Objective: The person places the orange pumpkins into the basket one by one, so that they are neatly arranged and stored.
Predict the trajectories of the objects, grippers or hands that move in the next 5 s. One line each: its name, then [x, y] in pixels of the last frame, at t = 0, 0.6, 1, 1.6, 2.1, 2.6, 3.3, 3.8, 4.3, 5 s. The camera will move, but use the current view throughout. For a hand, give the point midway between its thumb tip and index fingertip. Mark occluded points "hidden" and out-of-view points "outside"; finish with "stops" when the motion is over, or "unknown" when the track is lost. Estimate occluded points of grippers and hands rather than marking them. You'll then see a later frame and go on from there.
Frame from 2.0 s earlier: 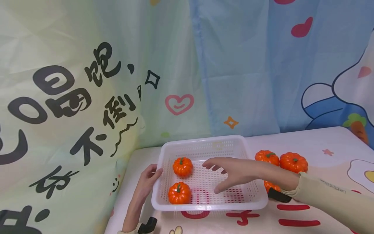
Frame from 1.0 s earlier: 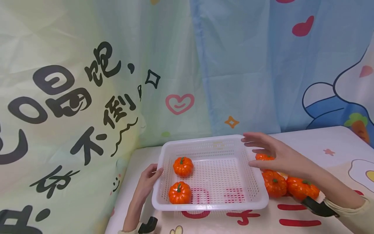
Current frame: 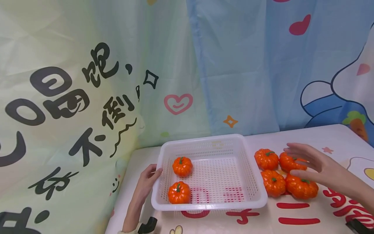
orange pumpkin: [302, 185] [302, 185] [302, 185] [302, 185] [301, 185] [302, 185] [303, 179] [300, 176] [296, 170] [282, 161]
right hand: [290, 155] [302, 167] [306, 174] [304, 180] [305, 183] [305, 182] [305, 174] [304, 169] [301, 166] [287, 158]

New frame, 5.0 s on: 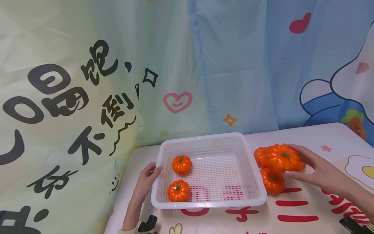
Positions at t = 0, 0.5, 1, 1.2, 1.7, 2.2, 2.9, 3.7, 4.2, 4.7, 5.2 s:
orange pumpkin: [282, 159] [267, 154] [251, 145] [244, 142] [226, 140] [214, 148] [203, 159] [201, 162] stops
right hand: [286, 156] [273, 151] [257, 143] [250, 140] [232, 138] [218, 146] [208, 157] [208, 161] [210, 160] [211, 157] [213, 153]

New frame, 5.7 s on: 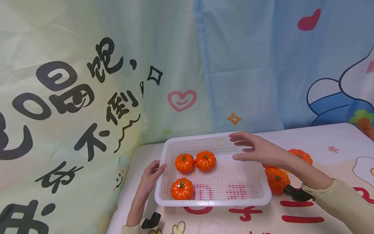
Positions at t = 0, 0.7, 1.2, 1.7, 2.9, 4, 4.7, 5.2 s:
orange pumpkin: [300, 157] [300, 157] [300, 157] [300, 157] [300, 157] [300, 161] [298, 155] [291, 152]
right hand: [235, 146] [264, 147] [287, 149] [295, 149] [302, 160] [303, 159] [302, 153] [295, 150]

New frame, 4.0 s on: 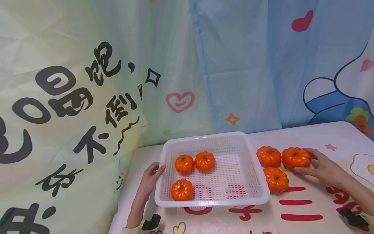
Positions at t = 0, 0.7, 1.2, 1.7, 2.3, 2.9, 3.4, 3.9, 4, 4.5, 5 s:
orange pumpkin: [296, 159] [294, 152] [287, 150] [275, 149] [267, 148] [255, 147] [244, 148] [234, 146] [232, 145] [220, 155] [211, 171]
right hand: [301, 157] [300, 151] [293, 149] [282, 147] [274, 147] [262, 145] [251, 146] [240, 146] [238, 145] [224, 155] [216, 169]

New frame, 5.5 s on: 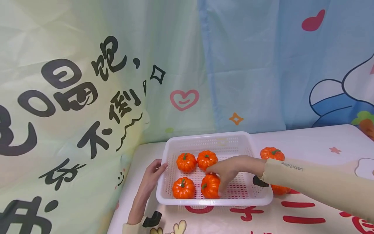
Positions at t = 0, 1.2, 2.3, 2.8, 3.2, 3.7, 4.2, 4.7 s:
right hand: [215, 183] [214, 185] [214, 183] [217, 180] [221, 174] [225, 166] [240, 159] [260, 159]

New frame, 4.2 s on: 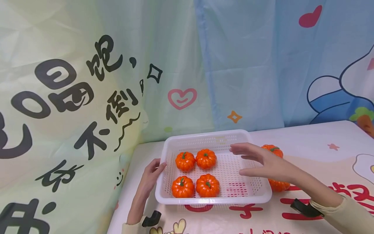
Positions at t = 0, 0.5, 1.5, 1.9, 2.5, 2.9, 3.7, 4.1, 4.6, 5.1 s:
orange pumpkin: [279, 184] [279, 184] [279, 184] [279, 184] [279, 184] [278, 179] [283, 178] [285, 176] [285, 171] [285, 167]
right hand: [239, 158] [258, 157] [284, 168] [282, 174] [281, 178] [281, 178] [285, 176] [287, 174] [287, 170] [288, 163]

